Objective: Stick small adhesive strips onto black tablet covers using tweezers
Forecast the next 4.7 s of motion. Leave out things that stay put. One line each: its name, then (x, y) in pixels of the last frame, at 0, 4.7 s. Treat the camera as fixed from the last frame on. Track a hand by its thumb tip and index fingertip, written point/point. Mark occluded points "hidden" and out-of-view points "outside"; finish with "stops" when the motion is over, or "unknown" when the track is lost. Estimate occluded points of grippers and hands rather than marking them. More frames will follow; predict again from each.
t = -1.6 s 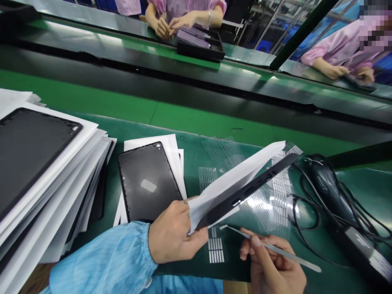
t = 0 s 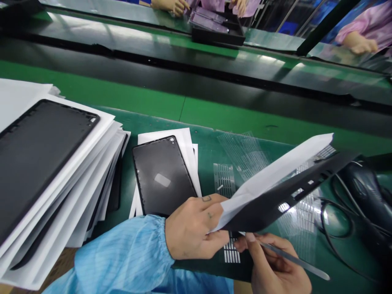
right hand: (245, 232)/(257, 241) (260, 244)/(266, 251)

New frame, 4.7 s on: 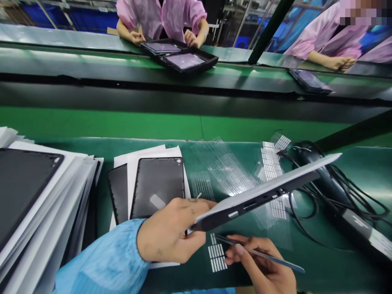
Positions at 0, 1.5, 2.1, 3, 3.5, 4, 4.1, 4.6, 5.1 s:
black tablet cover with white protective sheet: (263, 198) (266, 206) (272, 209) (272, 209) (269, 202) (271, 205) (271, 206) (260, 189) (252, 184)
metal tweezers: (260, 254) (291, 242) (292, 247) (286, 251) (277, 255) (268, 258) (270, 258) (278, 259) (260, 253)
left hand: (196, 224)/(217, 232) (211, 228)/(206, 235) (208, 230)/(212, 238) (207, 229)/(220, 230) (210, 228)/(209, 238) (211, 231)/(217, 232) (210, 232)/(218, 233) (200, 228)/(204, 231) (202, 228)/(203, 229)
right hand: (238, 246)/(246, 251) (256, 222)/(267, 228) (251, 227)/(264, 232) (250, 226)/(261, 235) unknown

